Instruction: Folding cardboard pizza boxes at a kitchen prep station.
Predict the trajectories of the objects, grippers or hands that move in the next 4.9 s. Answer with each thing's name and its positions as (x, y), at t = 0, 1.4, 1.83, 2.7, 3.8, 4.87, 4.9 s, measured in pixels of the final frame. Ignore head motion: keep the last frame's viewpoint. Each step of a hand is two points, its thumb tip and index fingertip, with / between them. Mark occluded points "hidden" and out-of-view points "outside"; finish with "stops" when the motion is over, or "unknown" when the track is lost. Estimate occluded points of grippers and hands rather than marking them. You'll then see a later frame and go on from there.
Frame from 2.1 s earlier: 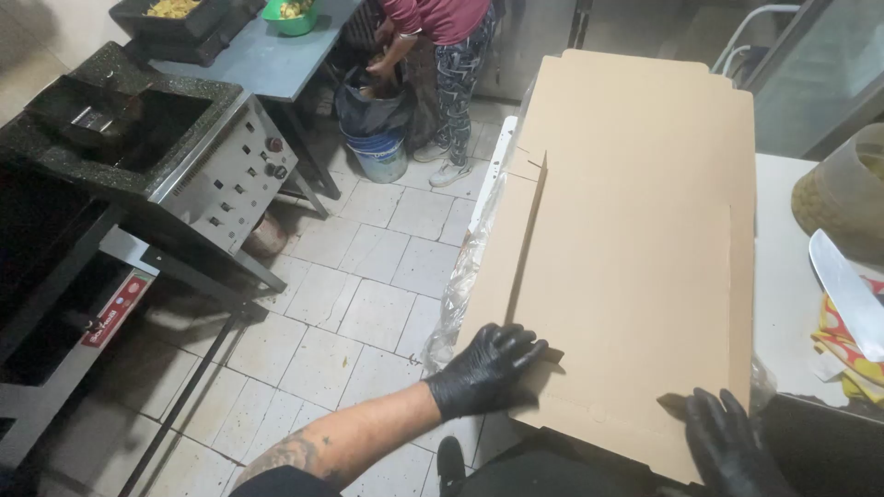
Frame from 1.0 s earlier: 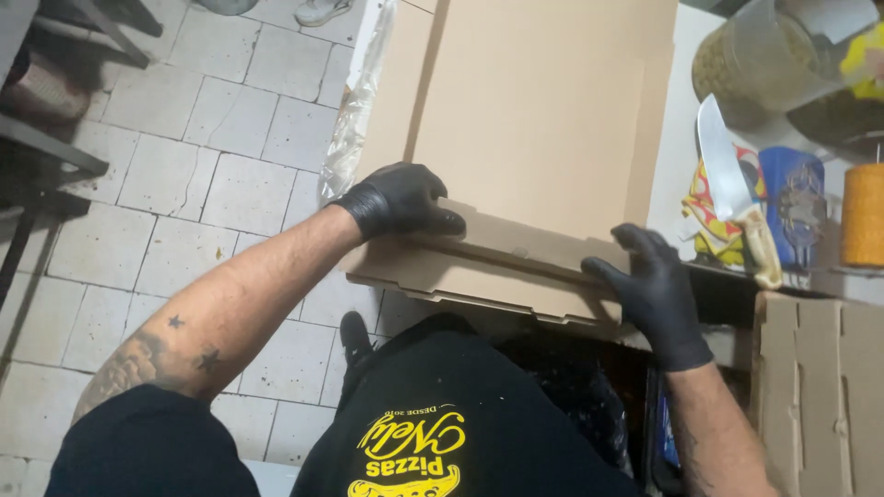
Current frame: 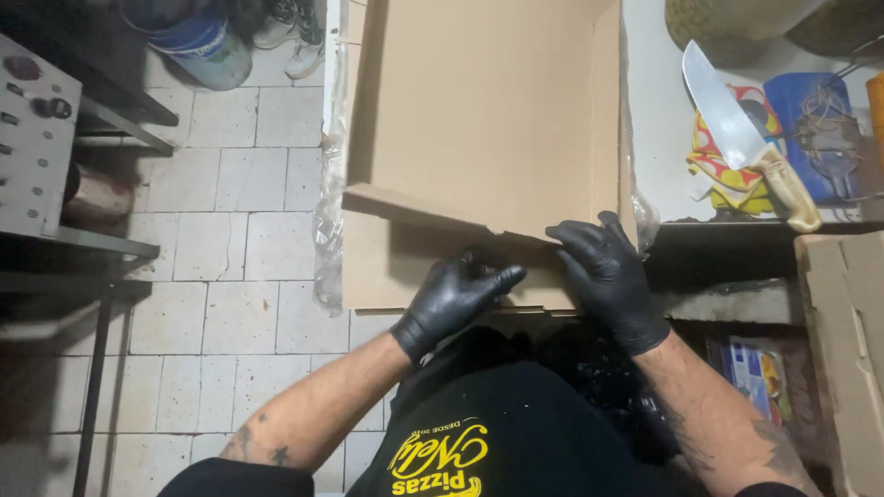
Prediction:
brown cardboard pizza box: (490, 90) (499, 90) (488, 98) (486, 100) (496, 107) (500, 129) (501, 130)
left hand: (518, 277)/(505, 276) (415, 232)/(422, 229) (417, 254)/(425, 247) (409, 259)/(435, 267) (373, 171)/(332, 134) (394, 111)/(405, 126) (395, 113)/(405, 130)
right hand: (559, 255)/(553, 231) (429, 255)/(426, 235) (424, 274)/(418, 266) (436, 290)/(416, 279) (527, 321)/(521, 305) (606, 95)/(587, 101) (604, 96)/(586, 107)

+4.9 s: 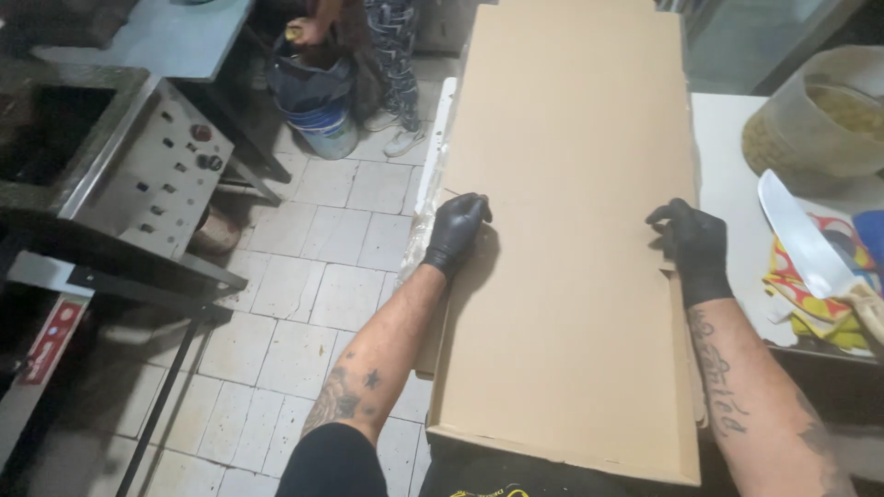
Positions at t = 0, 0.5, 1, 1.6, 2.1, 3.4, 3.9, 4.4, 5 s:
brown cardboard pizza box: (573, 228) (565, 227) (565, 231) (564, 218) (568, 218) (570, 207) (582, 217) (586, 214) (594, 273)
left hand: (482, 203)/(487, 218) (477, 149)/(450, 149) (469, 145)/(449, 148) (470, 128)/(464, 112) (522, 131)/(487, 105) (463, 187)/(464, 188) (488, 205)/(495, 208) (479, 207)/(477, 212) (470, 238)/(459, 203)
right hand: (675, 210)/(656, 217) (667, 171)/(680, 182) (690, 129)/(686, 147) (601, 177)/(654, 130) (600, 179)/(653, 130) (661, 149)/(668, 130) (699, 209)/(694, 184) (711, 194)/(697, 190) (708, 249)/(708, 225)

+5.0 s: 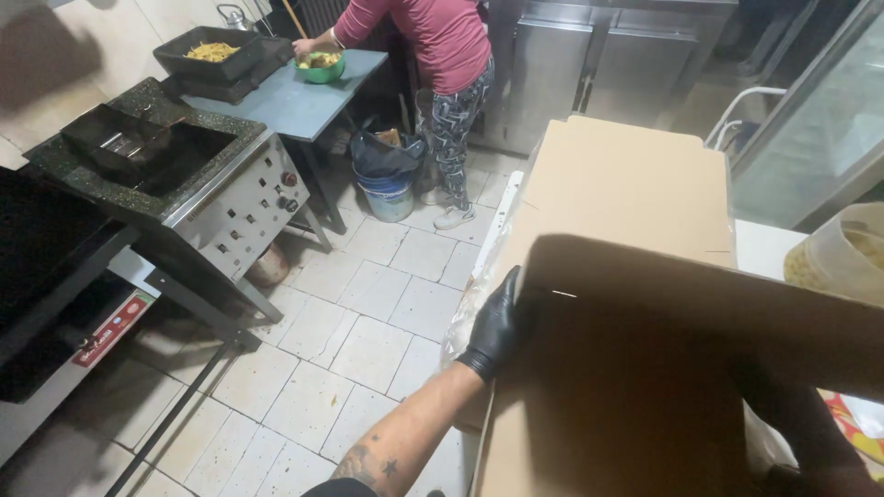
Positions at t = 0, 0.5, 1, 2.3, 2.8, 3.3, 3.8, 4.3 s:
brown cardboard pizza box: (635, 366) (638, 390) (651, 391) (625, 355) (861, 419) outside outside outside
left hand: (528, 307)/(522, 274) (478, 416)/(511, 351) (504, 470)/(521, 376) (529, 423)/(524, 361) (627, 407)/(625, 335) (620, 420)/(631, 380) outside outside

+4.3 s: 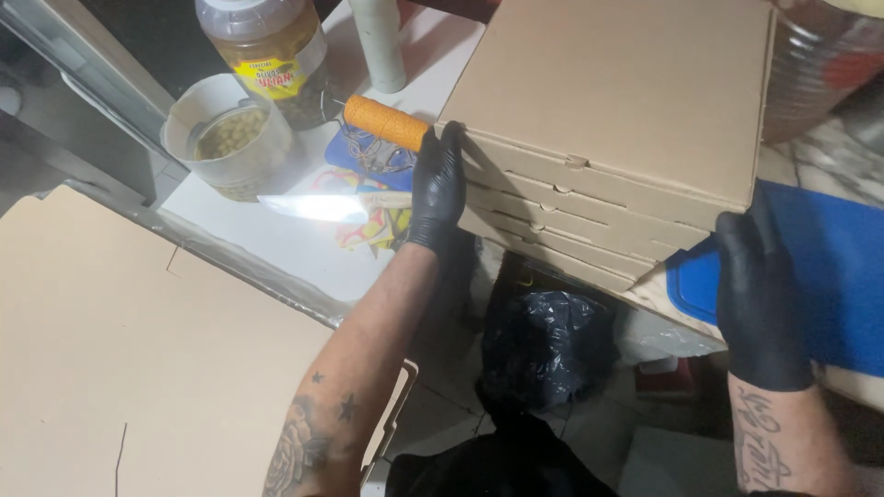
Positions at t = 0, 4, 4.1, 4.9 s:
brown cardboard pizza box: (610, 90) (595, 110) stops
brown cardboard pizza box: (138, 366) hidden hidden (153, 381)

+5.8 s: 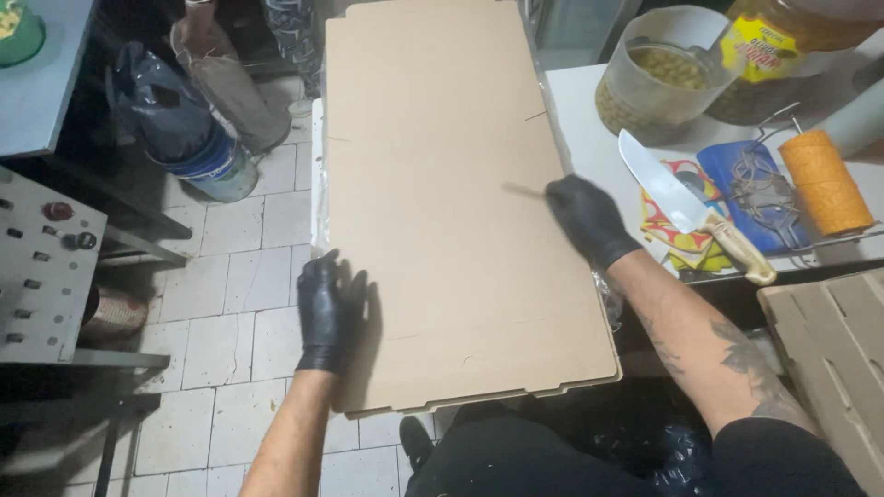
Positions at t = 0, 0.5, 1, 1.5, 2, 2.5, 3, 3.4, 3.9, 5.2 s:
brown cardboard pizza box: (445, 173) (448, 189) (456, 196) (468, 177) (466, 172) (457, 172) (458, 176) (464, 185) (448, 195) (442, 190)
thin cardboard strip: (528, 192) (604, 196) stops
left hand: (359, 271)/(347, 256) (351, 250)/(333, 251) (353, 242)/(328, 242) (397, 231)/(369, 202) (423, 203)/(369, 154) (422, 204)/(370, 161) (449, 336)/(388, 272) (412, 337)/(395, 290) (354, 363)/(346, 372) (428, 413)/(395, 333)
right hand: (549, 201)/(548, 199) (562, 224)/(576, 213) (597, 195)/(587, 192) (526, 225)/(552, 182) (495, 243)/(538, 183) (515, 291)/(553, 236) (519, 296)/(552, 243) (548, 293)/(568, 243) (630, 350)/(596, 296) (574, 381)/(570, 304)

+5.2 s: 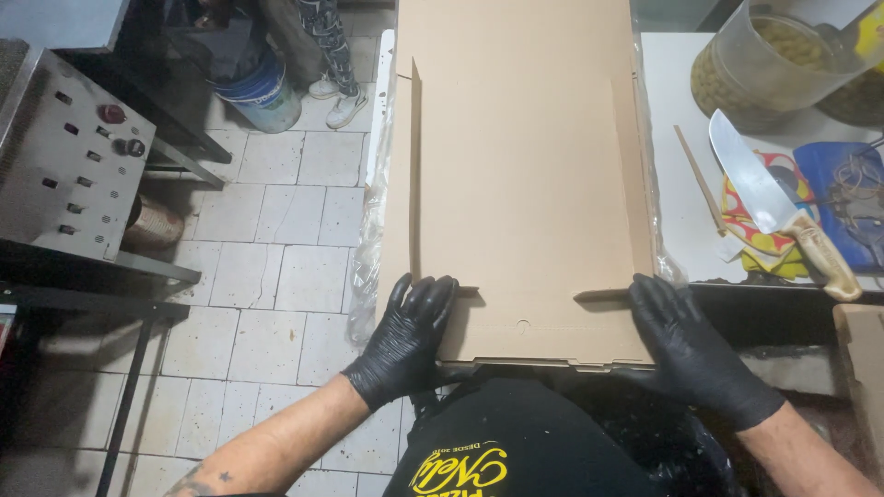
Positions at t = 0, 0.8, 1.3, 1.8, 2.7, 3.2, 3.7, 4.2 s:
brown cardboard pizza box: (522, 145) (525, 126) (525, 121) (504, 103) (502, 94) (503, 99) (520, 110) (538, 121)
left hand: (470, 369)/(452, 285) (465, 292)/(455, 293) (475, 264)/(458, 257) (536, 270)/(556, 283) (526, 273)/(540, 281) (514, 269)/(528, 278) (424, 268)/(439, 270) (452, 284)/(467, 284)
right hand: (622, 364)/(635, 287) (645, 295)/(630, 278) (585, 303)/(590, 277) (555, 289)/(553, 271) (540, 292)/(537, 286) (533, 297)/(535, 292) (540, 306)/(551, 301) (461, 305)/(457, 297)

